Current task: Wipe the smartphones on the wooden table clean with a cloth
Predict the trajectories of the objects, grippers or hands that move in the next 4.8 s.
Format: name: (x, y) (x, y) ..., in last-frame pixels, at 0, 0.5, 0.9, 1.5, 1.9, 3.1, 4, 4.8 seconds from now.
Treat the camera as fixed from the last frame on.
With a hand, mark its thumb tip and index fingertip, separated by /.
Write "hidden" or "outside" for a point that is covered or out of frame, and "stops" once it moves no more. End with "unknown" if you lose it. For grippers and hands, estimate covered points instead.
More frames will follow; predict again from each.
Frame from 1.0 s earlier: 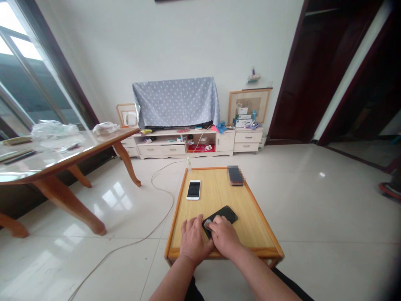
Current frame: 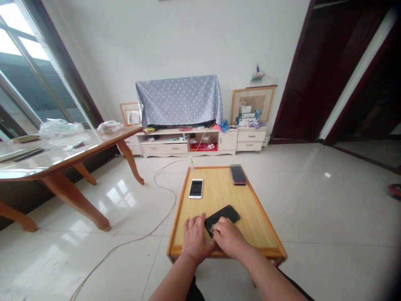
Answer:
small white wiping cloth: (214, 228) (213, 226) (231, 214) (234, 216) (237, 215) (232, 210) (231, 205) (219, 211)
right hand: (217, 230)/(216, 236) (218, 233)/(212, 234) (231, 225)/(228, 216) (230, 227)/(229, 218) (234, 226)/(233, 217) (228, 219)/(226, 211) (228, 212)/(226, 205) (217, 219)/(213, 212)

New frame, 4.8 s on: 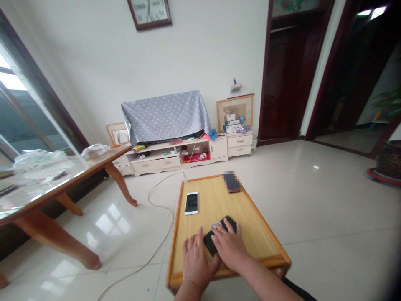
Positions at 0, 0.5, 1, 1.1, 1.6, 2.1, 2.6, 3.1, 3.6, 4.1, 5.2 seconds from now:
small white wiping cloth: (216, 227) (225, 220) (225, 223) (226, 225) (224, 229) (223, 236) (223, 240) (226, 240) (222, 244) (219, 245) (227, 221)
left hand: (211, 253)/(202, 229) (214, 256)/(201, 231) (215, 259)/(202, 233) (215, 258)/(202, 233) (214, 258)/(203, 235) (214, 258)/(205, 236) stops
right hand: (215, 235)/(210, 228) (223, 229)/(220, 221) (223, 233)/(221, 225) (221, 236)/(220, 227) (221, 242)/(219, 232) (220, 249)/(217, 239) (222, 252)/(217, 245) (223, 255)/(220, 245) (221, 256)/(217, 249) (219, 255)/(215, 250) (223, 231)/(222, 224)

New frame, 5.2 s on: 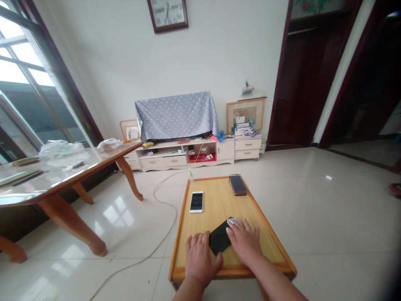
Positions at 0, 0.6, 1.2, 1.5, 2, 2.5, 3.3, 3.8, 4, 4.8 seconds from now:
small white wiping cloth: (232, 222) (220, 230) (217, 242) (213, 237) (214, 237) (212, 235) (227, 222) (218, 233) (217, 236) (216, 250)
left hand: (220, 255)/(211, 235) (218, 251)/(211, 234) (213, 252)/(207, 231) (211, 252)/(207, 231) (211, 251)/(208, 231) (211, 250)/(207, 231) (219, 253)/(208, 230) (215, 252)/(210, 233) (214, 251)/(210, 234) (209, 264)/(210, 244)
right hand: (228, 231)/(227, 224) (219, 237)/(215, 229) (217, 249)/(212, 250) (212, 247)/(207, 241) (212, 244)/(208, 242) (212, 244)/(207, 239) (223, 231)/(221, 223) (219, 242)/(214, 234) (217, 245)/(211, 239) (213, 263)/(208, 254)

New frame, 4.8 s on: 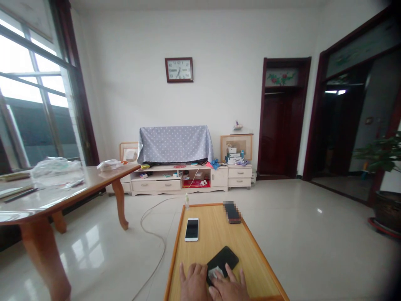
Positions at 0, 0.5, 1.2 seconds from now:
small white wiping cloth: (216, 274) (216, 282) (217, 275)
right hand: (213, 288)/(207, 280) (214, 292)/(212, 288) (218, 278)/(214, 281)

